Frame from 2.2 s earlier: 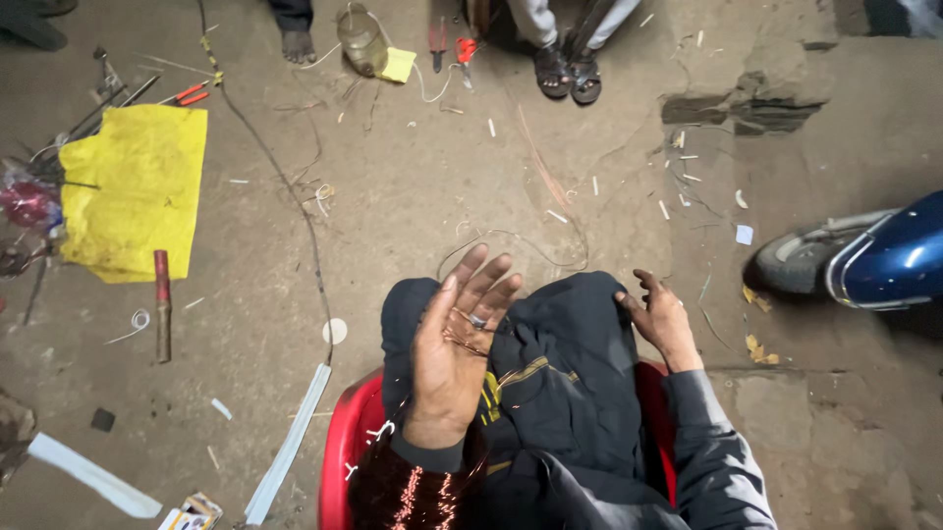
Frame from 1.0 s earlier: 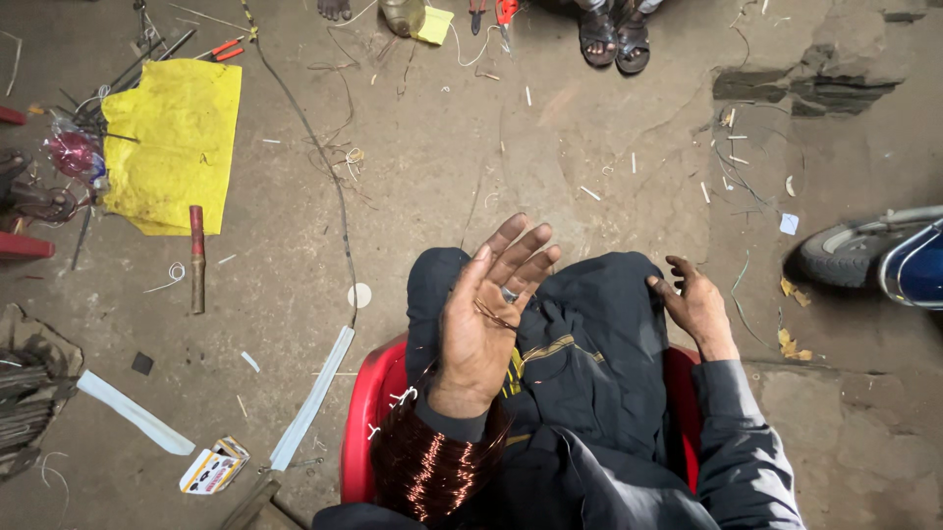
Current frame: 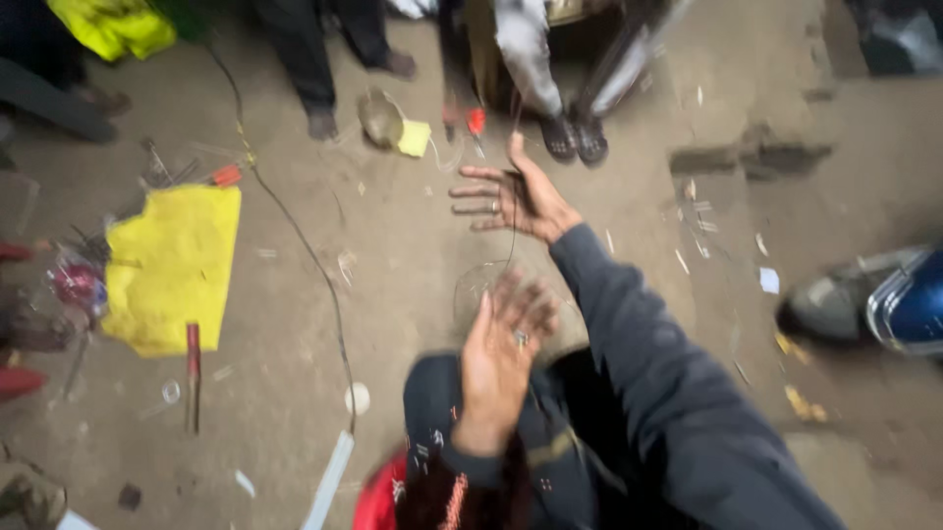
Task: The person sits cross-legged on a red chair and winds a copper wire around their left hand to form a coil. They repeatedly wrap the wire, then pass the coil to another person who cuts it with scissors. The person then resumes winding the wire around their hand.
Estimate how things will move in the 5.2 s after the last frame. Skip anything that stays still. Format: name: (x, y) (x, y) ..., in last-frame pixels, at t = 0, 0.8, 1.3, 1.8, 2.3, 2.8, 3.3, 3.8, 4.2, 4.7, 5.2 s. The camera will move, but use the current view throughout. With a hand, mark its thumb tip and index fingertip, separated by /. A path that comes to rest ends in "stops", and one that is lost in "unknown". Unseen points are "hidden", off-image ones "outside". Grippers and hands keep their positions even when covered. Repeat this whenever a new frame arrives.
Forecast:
copper wire coil: hidden hidden hidden hidden (509, 341) (585, 257) (505, 162) (523, 153) (519, 151) (515, 168) (523, 151)
bunch of tied copper wire coils: (449, 493) hidden hidden outside (452, 447) (459, 379) (426, 362) (429, 334) (429, 329) (423, 325) (422, 281)
loose copper wire strand: (494, 272) (363, 255) (402, 279) hidden hidden hidden hidden hidden hidden hidden hidden
left hand: (483, 292)/(520, 267) (348, 353)/(363, 363) (378, 357)/(412, 339) (461, 344)/(497, 325) (566, 277)/(568, 267) (593, 242)/(617, 258) (560, 202)/(565, 209) (542, 189)/(554, 210) (534, 181)/(546, 209) (523, 189)/(528, 222) (492, 109)/(498, 120)
right hand: (516, 133)/(467, 173) (586, 163)/(573, 165) (497, 170)/(495, 146) (661, 348)/(662, 336) (542, 392)/(545, 353) (590, 291)/(581, 288) (593, 217)/(598, 194) (557, 174)/(554, 162) (546, 169)/(536, 152) (527, 159)/(519, 151) (524, 114)/(527, 115)

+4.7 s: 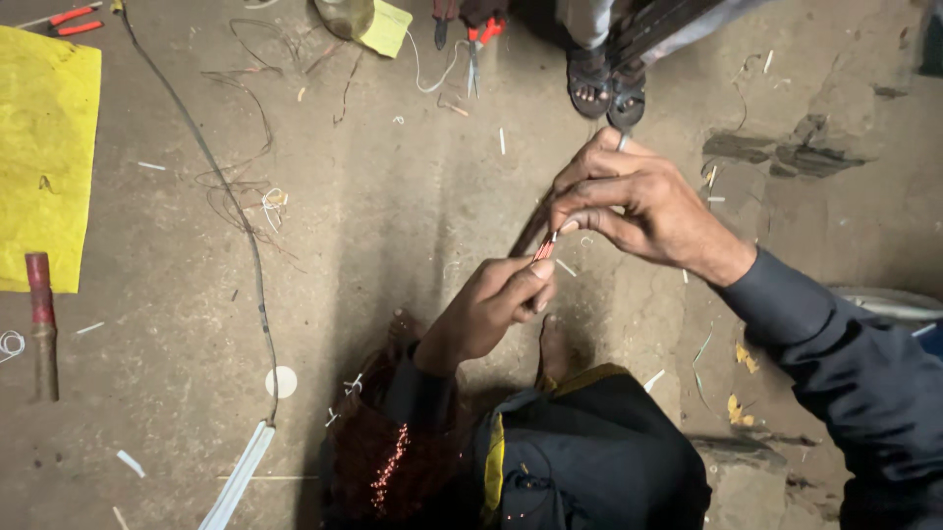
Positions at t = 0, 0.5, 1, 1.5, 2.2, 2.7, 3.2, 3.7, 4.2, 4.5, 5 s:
copper wire coil: (542, 228) (557, 204) (578, 126) (575, 121) (576, 121) (571, 130) (549, 228) (546, 392) (524, 479) outside outside
bunch of tied copper wire coils: (392, 456) (398, 413) (412, 328) (412, 320) (413, 320) (407, 326) (379, 438) outside outside outside outside
left hand: (548, 261)/(545, 301) (531, 146)/(528, 150) (561, 49)/(557, 70) (560, 44)/(553, 67) (560, 42)/(554, 58) (548, 53)/(544, 72) (516, 161)/(511, 166) (519, 367)/(530, 392) (497, 478)/(524, 471) outside outside
right hand: (565, 225)/(556, 213) (564, 140)/(566, 138) (612, 42)/(616, 41) (610, 35)/(613, 34) (602, 33)/(611, 35) (648, 4)/(646, 13) (889, 163)/(888, 157) (557, 464)/(581, 413) (563, 384)/(502, 386) (682, 368)/(647, 343) (713, 354)/(679, 323)

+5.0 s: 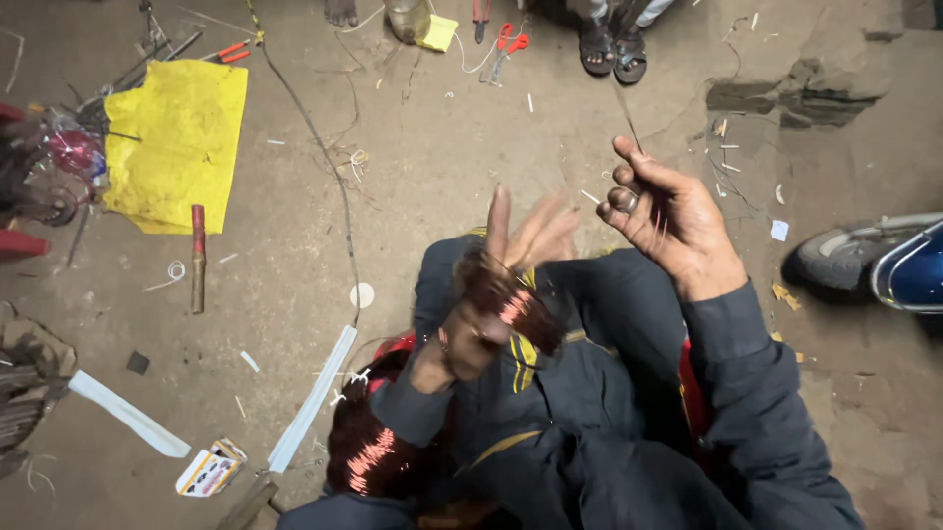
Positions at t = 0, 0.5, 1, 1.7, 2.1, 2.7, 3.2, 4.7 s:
copper wire coil: (510, 305) (513, 307) (483, 323) (459, 403) (429, 429) (433, 411) (440, 414) (441, 420)
bunch of tied copper wire coils: (377, 449) (404, 457) (412, 448) (415, 449) (409, 469) (401, 460) (406, 460) (406, 471)
left hand: (511, 283)/(509, 186) (488, 265)/(544, 252) (490, 264)/(533, 218) (494, 255)/(525, 219) (461, 279)/(484, 286) (487, 258)/(543, 239) (469, 255)/(547, 259) (495, 251)/(547, 231)
right hand: (643, 149)/(620, 138) (625, 218)/(604, 203) (620, 223)/(578, 214) (610, 228)/(577, 204) (538, 245)/(596, 208) (642, 252)/(561, 246) (654, 235)/(581, 208) (604, 299)/(588, 287)

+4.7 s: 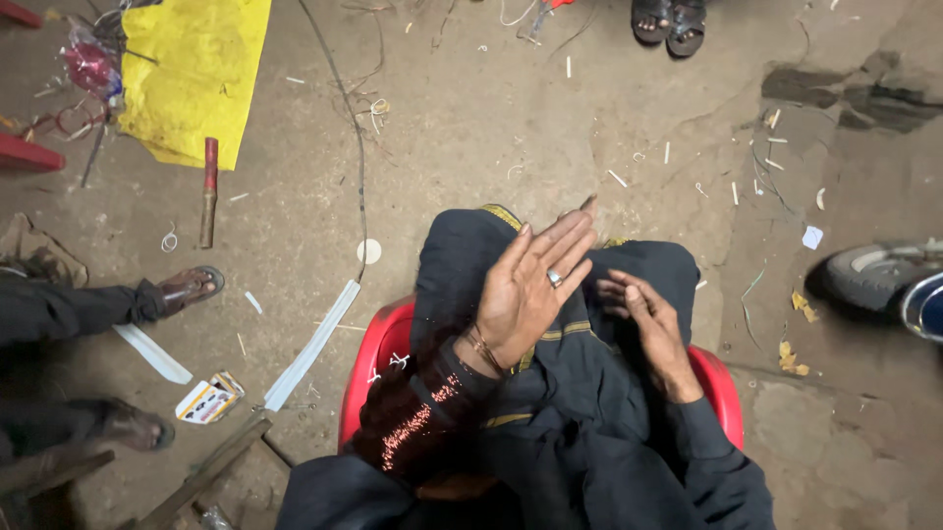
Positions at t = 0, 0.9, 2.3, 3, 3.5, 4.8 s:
copper wire coil: (445, 389) (444, 379) (438, 378) (440, 353) (441, 339) (541, 319)
bunch of tied copper wire coils: (404, 433) (405, 424) (403, 413) (417, 403) (400, 378) (489, 379)
left hand: (526, 224)/(584, 210) (521, 215)/(556, 231) (523, 229)/(579, 229) (524, 242)/(580, 248) (532, 198)/(569, 206) (617, 171)/(674, 160)
right hand: (629, 288)/(614, 273) (640, 279)/(618, 273) (633, 273)/(611, 267) (631, 280)/(611, 268) (611, 254)/(595, 247) (688, 272)/(731, 235)

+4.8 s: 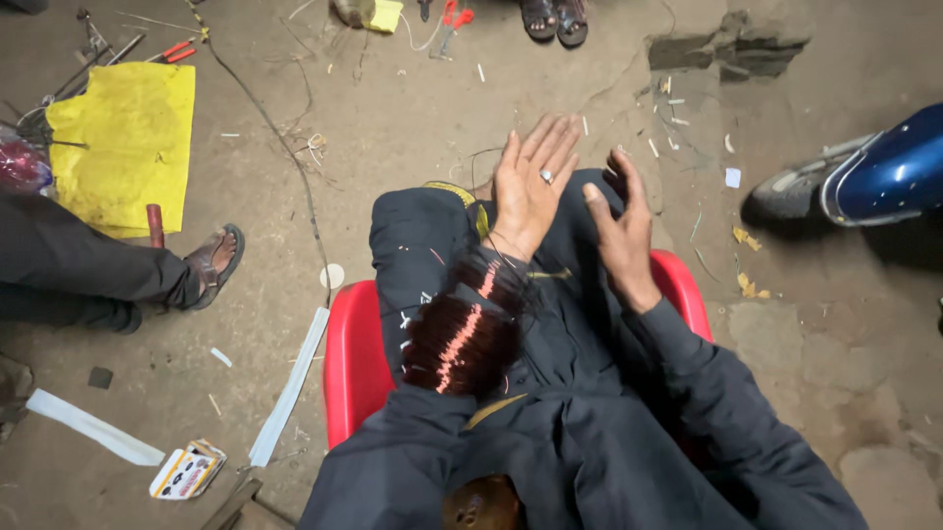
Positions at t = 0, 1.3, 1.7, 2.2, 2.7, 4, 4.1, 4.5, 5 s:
copper wire coil: (489, 280) (473, 326) (458, 362) (462, 369) (477, 337) (485, 325) (483, 324) (473, 320) (464, 329)
bunch of tied copper wire coils: (457, 346) (447, 379) (439, 408) (439, 413) (447, 391) (452, 378) (451, 379) (449, 377) (427, 396)
left hand: (512, 134)/(554, 117) (521, 179)/(560, 166) (504, 199)/(548, 190) (521, 207)/(577, 200) (533, 179)/(576, 160) (533, 168)/(567, 156) (524, 167)/(557, 153) (544, 177)/(558, 167) (550, 182)/(574, 163)
right hand: (587, 191)/(609, 155) (598, 212)/(582, 188) (612, 202)/(588, 186) (633, 230)/(594, 215) (633, 229)/(593, 211) (617, 231)/(576, 216) (605, 234)/(567, 222) (593, 238)/(550, 235) (616, 202)/(564, 193)

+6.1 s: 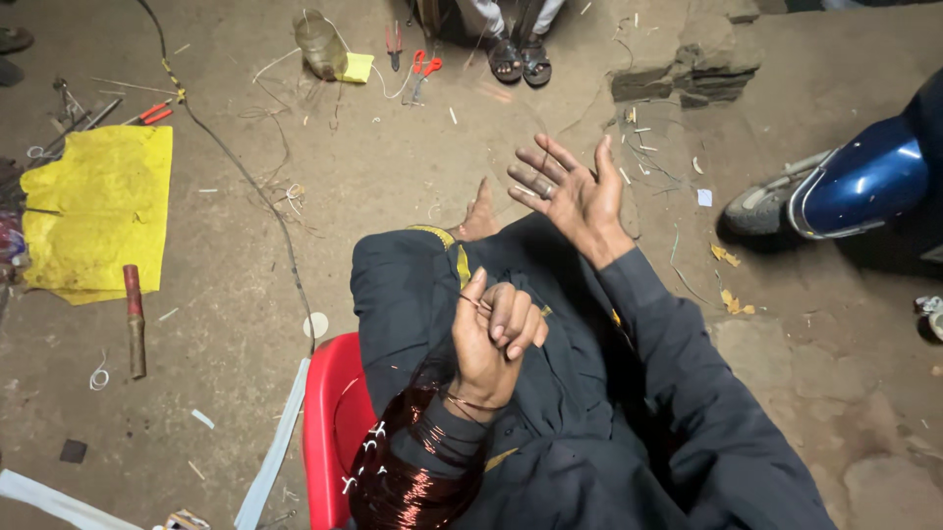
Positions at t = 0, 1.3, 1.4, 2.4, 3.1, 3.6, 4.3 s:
copper wire coil: (435, 437) (459, 393) (462, 378) (500, 318) (483, 332) (474, 348) (459, 363)
bunch of tied copper wire coils: (413, 490) (418, 465) (420, 456) (456, 391) (446, 407) (437, 430) (431, 427)
left hand: (476, 268)/(488, 328) (541, 233)/(587, 220) (541, 228)/(583, 217) (555, 185)/(597, 178) (530, 189)/(562, 179) (508, 207)/(520, 189) (497, 205)/(510, 189)
right hand: (611, 136)/(536, 139) (602, 240)/(583, 238) (601, 239)/(582, 236) (613, 231)/(560, 244) (598, 241)/(551, 239) (563, 253)/(545, 235) (573, 246)/(534, 247)

